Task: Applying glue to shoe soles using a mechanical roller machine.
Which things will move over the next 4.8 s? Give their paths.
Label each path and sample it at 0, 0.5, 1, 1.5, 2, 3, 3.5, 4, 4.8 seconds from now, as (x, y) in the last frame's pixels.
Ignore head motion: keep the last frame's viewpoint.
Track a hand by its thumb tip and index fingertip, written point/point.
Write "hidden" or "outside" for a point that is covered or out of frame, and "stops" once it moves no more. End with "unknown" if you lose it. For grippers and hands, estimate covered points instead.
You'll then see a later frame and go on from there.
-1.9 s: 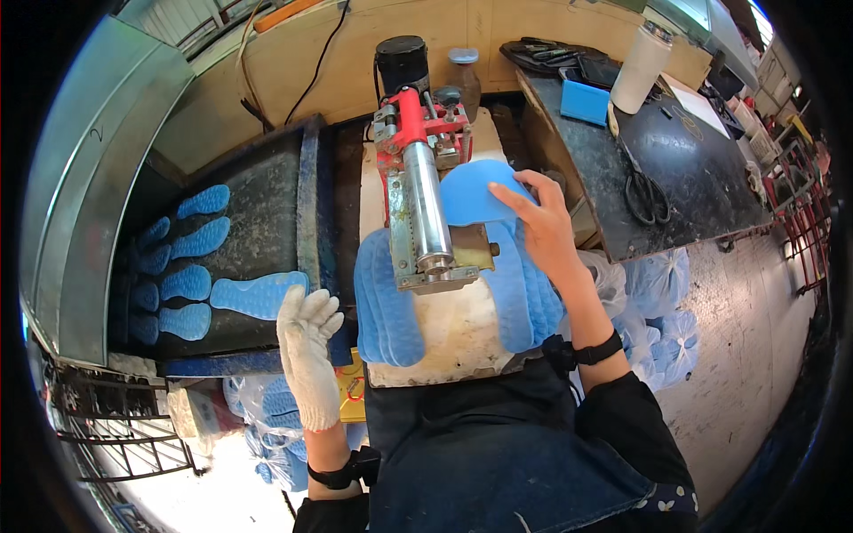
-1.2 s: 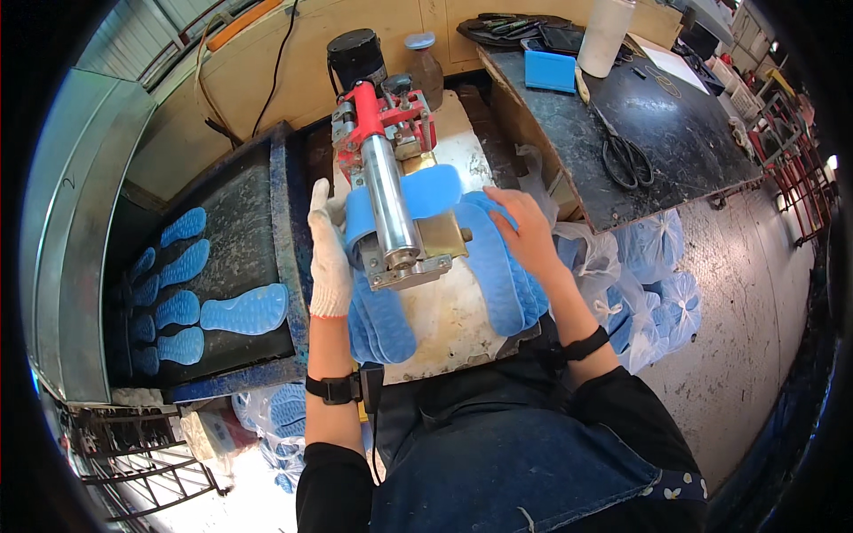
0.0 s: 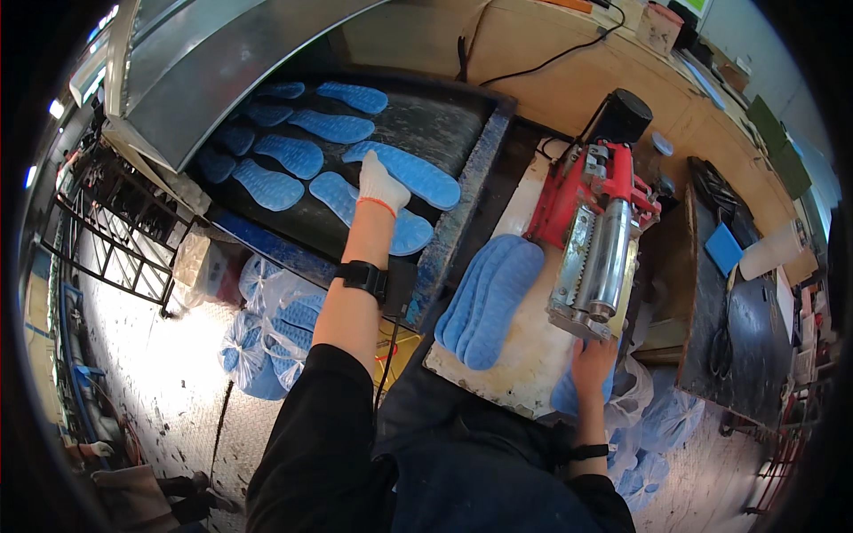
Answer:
blue shoe sole: (570, 389) (554, 367) (566, 232) (527, 279) (564, 217) (531, 220) (519, 221) (566, 213) (498, 288)
left hand: (400, 154)/(388, 153) (504, 321)/(499, 302) (537, 235)/(556, 207) (545, 262)/(574, 253) (564, 221)/(564, 202) (553, 240)/(551, 218) (516, 237)/(527, 221) (557, 234)/(551, 220) (479, 256)/(501, 229)
right hand: (580, 344)/(595, 326) (570, 339)/(568, 324) (573, 336)/(574, 324) (571, 336)/(571, 327) (575, 336)/(572, 329) (575, 336)/(573, 326) (574, 337)/(572, 328) (574, 337)/(572, 326) (569, 377)/(555, 359)

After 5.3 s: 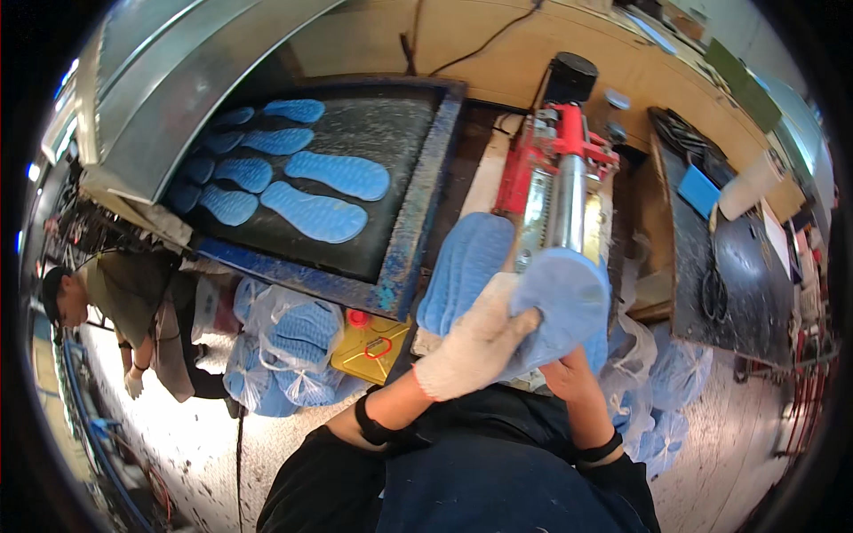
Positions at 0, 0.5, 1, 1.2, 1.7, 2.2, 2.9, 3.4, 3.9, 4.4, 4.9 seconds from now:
blue shoe sole: (553, 309) (544, 320) (606, 231) (594, 228) (555, 221) (490, 262) (368, 127) (351, 133) stops
blue shoe sole: (477, 260) (477, 260) (477, 260) (477, 260) (477, 260) (478, 267) (480, 276) (542, 318) (620, 305) (614, 215) (581, 213)
left hand: (530, 318)/(531, 286) (521, 299)/(553, 265) (435, 245)/(466, 224) (482, 179)/(508, 154) (497, 165)/(502, 165) (461, 230)/(498, 242) (329, 116)/(351, 113) (318, 116)/(321, 117) (395, 241)/(398, 223) (491, 185)/(503, 158) (504, 160)/(511, 149)
right hand: (528, 353)/(525, 314) (550, 369)/(532, 342) (637, 259)/(636, 231) (613, 246)/(618, 211) (590, 291)/(595, 284) (571, 299)/(580, 285) (497, 290)/(517, 268) (560, 296)/(563, 280) (622, 299)/(636, 273) (623, 247)/(617, 221) (600, 266)/(613, 244)

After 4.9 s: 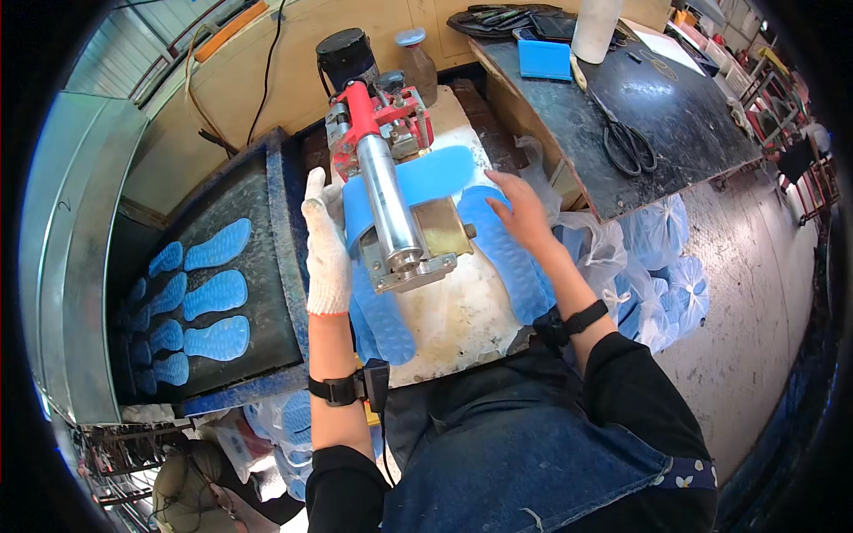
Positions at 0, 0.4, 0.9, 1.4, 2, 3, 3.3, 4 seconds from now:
blue shoe sole: (407, 187) (344, 268) (239, 254) (209, 217) (194, 228) stops
blue shoe sole: (507, 256) (507, 256) (507, 256) (507, 256) (465, 305) (333, 245) (356, 242) (354, 250)
left hand: (303, 199)/(322, 172) (319, 250)/(357, 226) (207, 241)/(228, 216) (176, 224)/(195, 217) (389, 305)/(383, 292) (334, 253)/(321, 216) (352, 249)/(365, 208) (350, 268)/(364, 237)
right hand: (491, 201)/(488, 173) (498, 231)/(490, 202) (513, 229)/(517, 206) (516, 234)/(514, 211) (460, 267)/(459, 256) (497, 239)/(493, 233) (498, 240)/(493, 233) unknown

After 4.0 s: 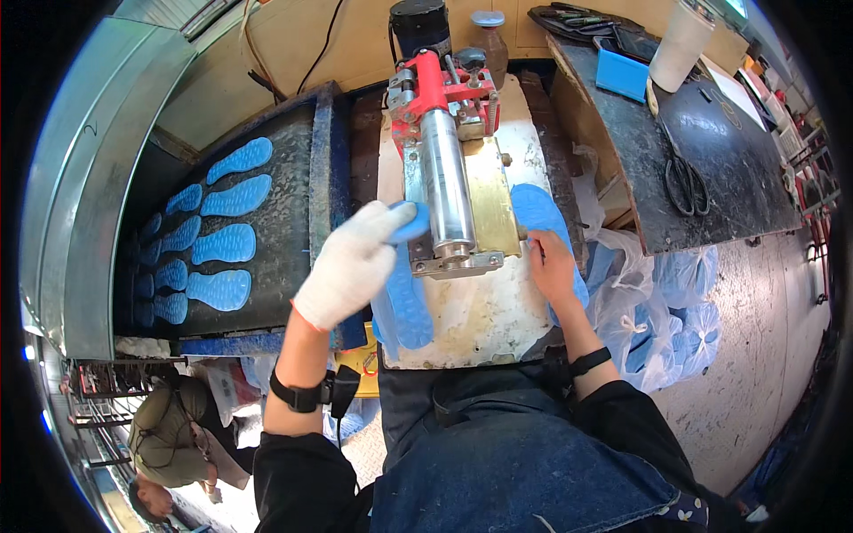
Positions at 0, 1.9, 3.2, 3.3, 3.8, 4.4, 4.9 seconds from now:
blue shoe sole: (404, 229) (372, 207) (338, 228) (332, 218) (345, 258) (356, 341) (370, 355)
left hand: (390, 243)/(410, 214) (352, 213)/(349, 190) (333, 230)/(336, 206) (327, 220)/(328, 197) (295, 241)/(309, 217) (325, 353)/(349, 294) (344, 372)/(380, 319)

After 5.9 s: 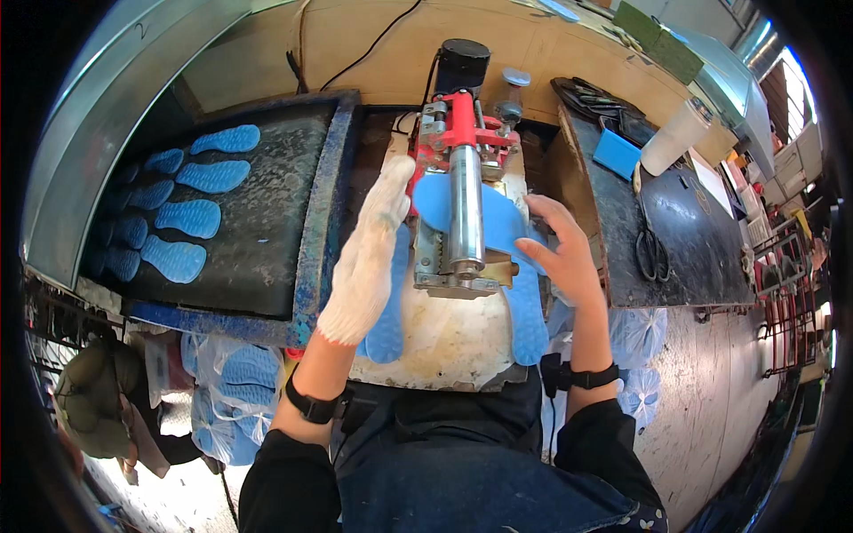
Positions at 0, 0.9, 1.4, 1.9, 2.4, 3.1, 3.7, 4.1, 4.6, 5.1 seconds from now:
blue shoe sole: (480, 213) (397, 286) (269, 265) (245, 263) stops
blue shoe sole: (388, 306) (388, 306) (388, 306) (385, 291) (385, 315) (408, 228) (431, 246) (387, 245) (421, 229) (337, 261)
left hand: (382, 213)/(400, 167) (350, 267)/(389, 264) (233, 255)/(247, 245) (220, 266)/(193, 271) (369, 288)/(366, 264) (395, 233)/(398, 197) (400, 265)/(421, 242) (368, 237)/(375, 197) (399, 241)/(408, 224) (289, 240)/(292, 203)
right hand: (522, 244)/(531, 201) (520, 287)/(520, 278) (414, 293)/(428, 258) (403, 289)/(426, 250) (431, 349)/(424, 310) (470, 333)/(460, 316) (477, 330)/(466, 316) (487, 329)/(477, 316) (485, 328)/(476, 316) (490, 340)/(477, 323)

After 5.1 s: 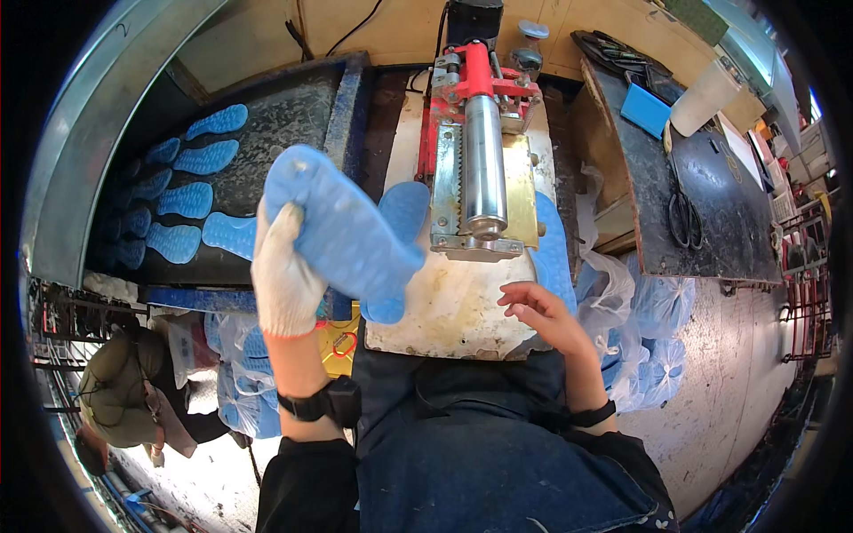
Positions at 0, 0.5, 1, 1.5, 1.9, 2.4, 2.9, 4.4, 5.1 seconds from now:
blue shoe sole: (341, 227) (529, 311) (532, 167) (503, 181) (440, 212) (344, 266) (271, 172) (248, 190) (248, 190)
blue shoe sole: (553, 256) (553, 256) (553, 256) (553, 256) hidden hidden hidden (498, 168) (423, 206)
left hand: (291, 208)/(294, 169) (433, 329)/(440, 239) (338, 249)/(361, 207) (424, 121)/(438, 115) (391, 196)/(417, 174) (262, 227)/(310, 202) (221, 165)/(245, 166) (364, 214)/(370, 152) (391, 191)/(419, 180)
right hand: (515, 306)/(501, 288) (535, 352)/(519, 314) (571, 201)/(553, 159) (574, 232)/(578, 215) (535, 252)/(544, 234) (539, 251)/(548, 232) (543, 251)/(552, 233) (546, 208)/(537, 177) (551, 245)/(552, 240)

